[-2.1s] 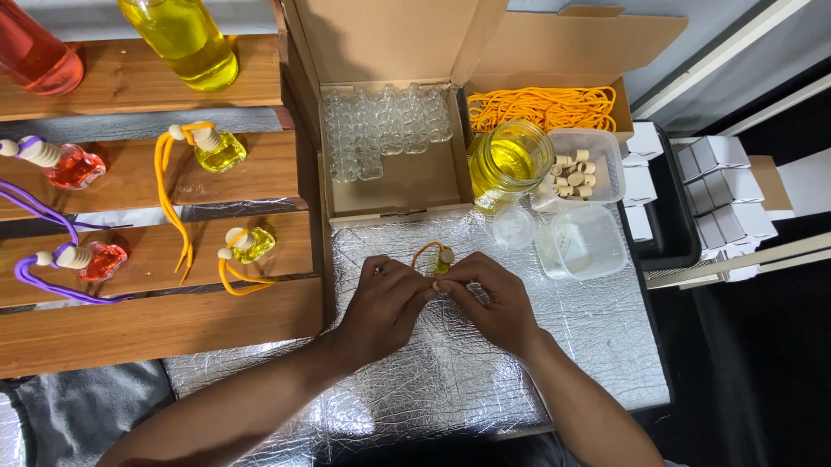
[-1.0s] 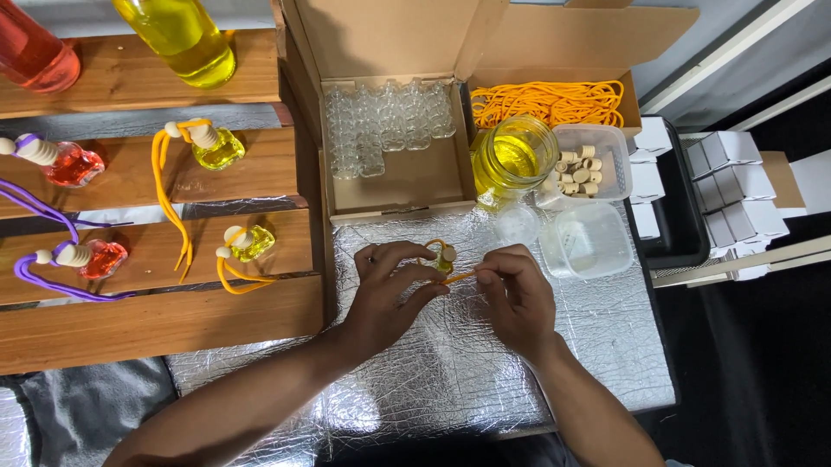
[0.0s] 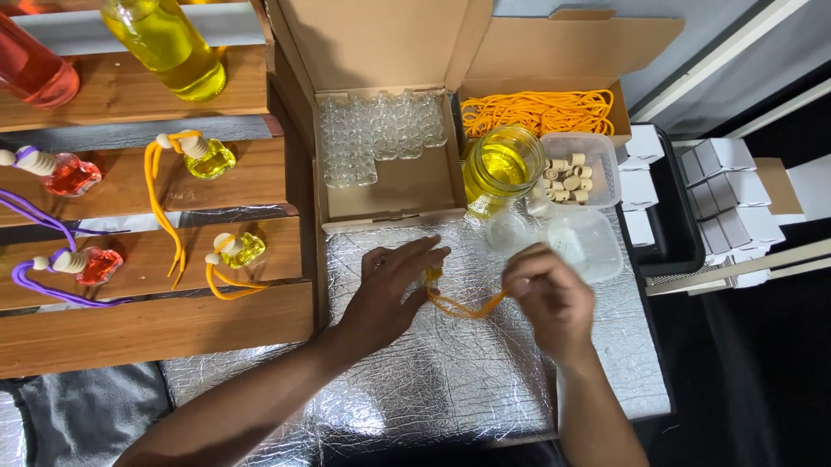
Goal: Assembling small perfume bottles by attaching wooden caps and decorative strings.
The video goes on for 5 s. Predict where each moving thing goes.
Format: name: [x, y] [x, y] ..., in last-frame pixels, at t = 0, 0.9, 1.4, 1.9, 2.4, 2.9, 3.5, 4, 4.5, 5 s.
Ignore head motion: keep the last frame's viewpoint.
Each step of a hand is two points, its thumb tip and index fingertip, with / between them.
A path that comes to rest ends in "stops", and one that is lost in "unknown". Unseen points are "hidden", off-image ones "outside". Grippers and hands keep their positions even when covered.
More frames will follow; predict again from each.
orange string with wooden bead: [465, 310] [466, 313] [459, 283] [455, 279] [453, 282] [455, 291] [453, 286] [452, 292] [456, 289] [461, 299]
left hand: [435, 291]/[444, 255] [422, 279]/[432, 269] [426, 280]/[431, 266] [428, 283]/[432, 267] [425, 280]/[433, 267] [419, 274]/[433, 268] [420, 276]/[432, 271] [418, 274]/[430, 269] [418, 275]/[432, 272] [420, 297]/[434, 271]
right hand: [513, 276]/[506, 282] [449, 292]/[446, 286] [455, 290]/[452, 281] [449, 280]/[445, 277] [450, 292]/[446, 280] [447, 292]/[441, 283] [455, 296]/[451, 288] [443, 297]/[435, 289] [448, 294]/[445, 290] [442, 291]/[433, 288]

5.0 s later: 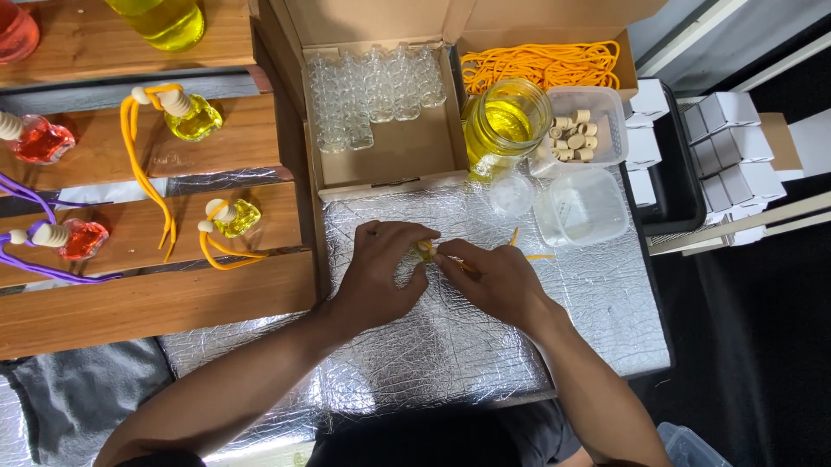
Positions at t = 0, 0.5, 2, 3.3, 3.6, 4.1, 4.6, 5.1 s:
small yellow perfume bottle with wooden cap: [425, 249] [431, 252] [453, 221] [427, 249] [429, 248] [432, 244] [436, 244] [439, 240]
orange string with wooden bead: [464, 265] [422, 273] [424, 217] [396, 244] [396, 243] [395, 248] stops
left hand: [422, 264]/[437, 236] [420, 259]/[433, 220] [395, 222]/[403, 229] [412, 241]/[414, 240] [413, 240]/[416, 241] [421, 243]/[419, 239] [421, 245]/[419, 244] [419, 239]/[427, 236]
right hand: [444, 258]/[434, 255] [442, 263]/[433, 224] [451, 235]/[461, 199] [432, 262]/[435, 228] [430, 258]/[434, 225] [436, 255]/[440, 222] [437, 255]/[441, 221] [442, 256]/[440, 229]

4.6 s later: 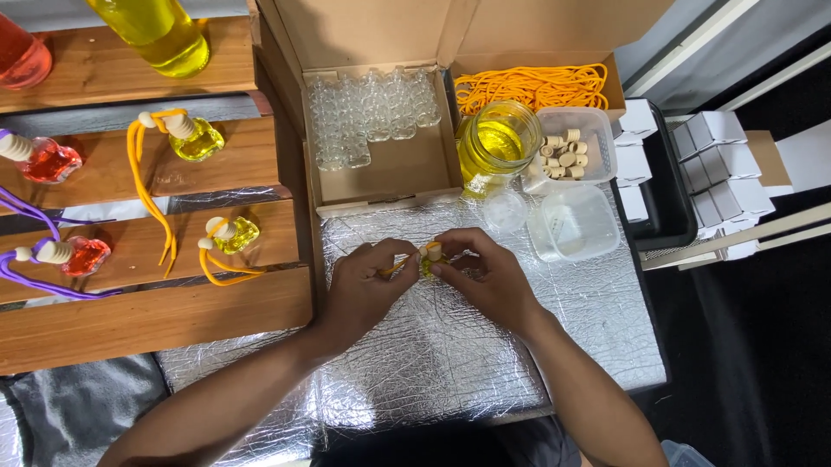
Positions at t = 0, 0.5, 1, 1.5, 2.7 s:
small yellow perfume bottle with wooden cap: [431, 259] [435, 256] [428, 254] [425, 238] [418, 229]
orange string with wooden bead: [395, 269] [390, 268] [391, 252] [361, 237] [360, 235]
left hand: [416, 261]/[415, 259] [414, 255]/[423, 252] [400, 259]/[402, 250] [414, 273]/[410, 237] [420, 279]/[406, 230]
right hand: [432, 271]/[436, 237] [437, 272]/[436, 245] [434, 265]/[431, 245] [433, 246]/[432, 222] [437, 244]/[429, 231]

